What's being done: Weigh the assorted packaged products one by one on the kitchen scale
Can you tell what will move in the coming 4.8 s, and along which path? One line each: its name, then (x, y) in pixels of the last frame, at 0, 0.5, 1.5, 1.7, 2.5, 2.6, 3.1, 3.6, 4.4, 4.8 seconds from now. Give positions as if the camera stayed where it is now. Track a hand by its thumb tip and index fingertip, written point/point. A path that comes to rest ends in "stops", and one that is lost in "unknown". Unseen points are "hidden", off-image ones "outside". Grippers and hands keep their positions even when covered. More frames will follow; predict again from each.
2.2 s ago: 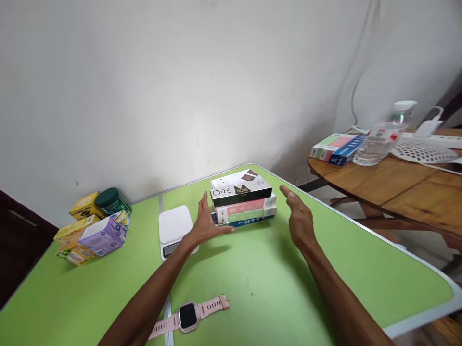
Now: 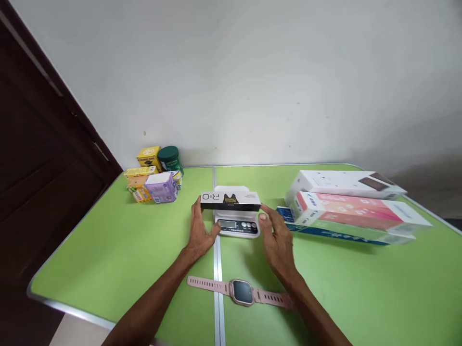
black and white R&O box: (230, 201) (148, 214) (144, 211) stops
pink toothpaste box: (357, 212) (357, 212) (357, 212) (357, 212) (283, 190) (249, 197) (233, 202) (233, 202) (194, 200) (142, 204)
left hand: (216, 222)/(200, 196) (143, 217)/(131, 211) (235, 221)/(221, 196) (305, 223)/(287, 192) (249, 202)/(235, 181) (224, 204)/(212, 185) (207, 207)/(197, 192) (201, 206)/(195, 196) (171, 211)/(165, 196) (127, 209)/(122, 201)

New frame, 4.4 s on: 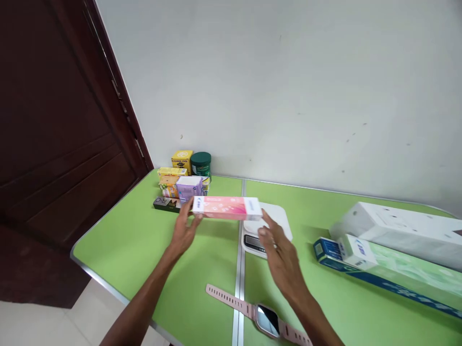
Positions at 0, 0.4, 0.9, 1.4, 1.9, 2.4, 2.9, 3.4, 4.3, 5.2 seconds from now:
pink toothpaste box: (226, 208) (172, 200) (168, 200) (163, 198) stops
light green toothpaste box: (404, 272) (404, 272) (404, 272) (404, 272) (404, 272) (405, 265) (348, 234) (268, 222) (271, 222) (190, 201)
left hand: (201, 214)/(195, 197) (157, 202)/(153, 194) (156, 201)/(154, 198) (159, 201)/(141, 190) (318, 247)/(300, 214) (404, 290)/(354, 238) (346, 263)/(297, 212) (249, 225)/(230, 205) (236, 226)/(222, 209) (180, 204)/(163, 192)
right hand: (257, 229)/(259, 210) (182, 211)/(188, 199) (174, 213)/(184, 199) (190, 224)/(200, 202) outside outside outside/(421, 251) (316, 243)/(315, 223) (323, 252)/(319, 233) (212, 217)/(217, 200)

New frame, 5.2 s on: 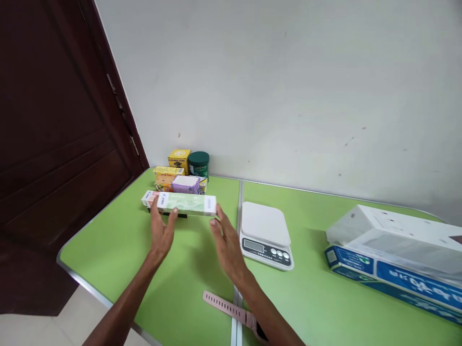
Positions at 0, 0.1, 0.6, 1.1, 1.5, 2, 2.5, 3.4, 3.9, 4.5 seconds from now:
light green toothpaste box: (186, 203) (171, 198) (161, 196) stops
blue toothpaste box: (401, 284) (401, 284) (401, 284) (401, 284) (410, 281) (429, 295) (270, 217) (267, 220) (275, 220) (270, 222)
left hand: (175, 206)/(158, 193) (162, 200)/(145, 189) (152, 197)/(131, 189) (299, 320)/(286, 267) (399, 291)/(335, 238) (416, 333)/(339, 246) (254, 223)/(226, 197) (232, 218)/(217, 200) (266, 229)/(263, 200) (260, 229)/(268, 213)
right hand: (209, 221)/(215, 202) (190, 211)/(198, 193) (179, 214)/(188, 195) (418, 308)/(429, 288) outside outside (329, 237)/(322, 223) (339, 246)/(313, 234) (326, 243)/(314, 225) (311, 239)/(319, 219)

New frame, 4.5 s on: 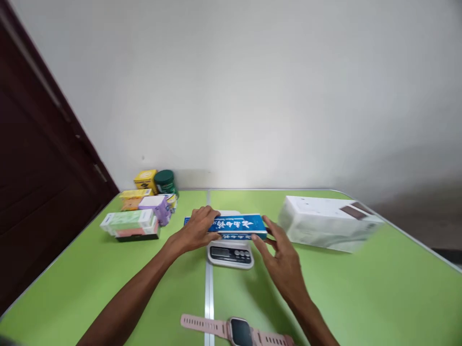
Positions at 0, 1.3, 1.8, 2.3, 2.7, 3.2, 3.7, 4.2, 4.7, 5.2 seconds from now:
blue toothpaste box: (227, 227) (119, 211) stops
large white box with brown picture: (328, 223) (328, 223) (328, 223) (325, 225) (305, 214) (230, 208) (226, 215) (226, 215) (226, 215) (223, 220)
left hand: (218, 235)/(224, 219) (160, 222)/(156, 198) (300, 235)/(284, 197) (303, 222)/(294, 201) (278, 216)/(267, 194) (210, 210)/(203, 192) (192, 214)/(200, 210) (196, 229)/(200, 228) (201, 227)/(193, 210) (203, 217)/(195, 200)
right hand: (254, 235)/(260, 216) (217, 244)/(212, 232) (402, 244)/(394, 233) (383, 237)/(365, 223) (348, 221)/(355, 204) (253, 211)/(261, 192) (272, 224)/(266, 216) (266, 231)/(263, 228) (264, 226)/(260, 217) (240, 233)/(240, 217)

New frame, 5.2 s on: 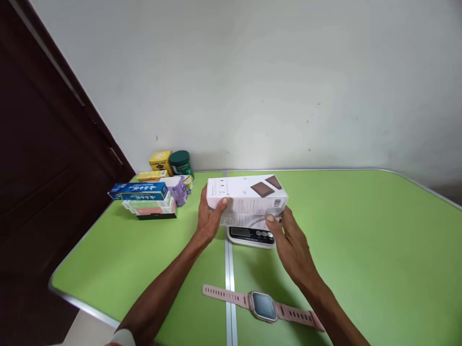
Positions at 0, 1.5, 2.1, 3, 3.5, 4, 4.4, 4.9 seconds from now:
large white box with brown picture: (245, 200) (140, 226) (185, 215) (250, 196) (250, 196) (290, 186) (325, 165) (310, 161)
left hand: (225, 197)/(213, 181) (113, 234)/(122, 223) (158, 236)/(157, 216) (216, 205)/(218, 201) (224, 205)/(213, 185) (276, 194)/(266, 169) (317, 176)/(299, 156) (304, 171)/(287, 156)
right hand: (266, 214)/(264, 197) (153, 247)/(169, 222) (191, 246)/(213, 214) (297, 214)/(290, 211) (312, 213)/(288, 209) (329, 198)/(311, 199) (368, 167)/(352, 168) (313, 184)/(334, 177)

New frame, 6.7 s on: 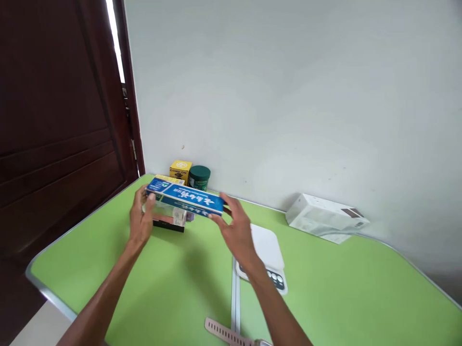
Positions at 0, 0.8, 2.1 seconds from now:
blue toothpaste box: (186, 197) (263, 241) (324, 245)
left hand: (152, 193)/(151, 185) (228, 233)/(217, 220) (291, 241)/(282, 222)
right hand: (211, 213)/(216, 194) (322, 264)/(316, 250) (387, 272)/(363, 261)

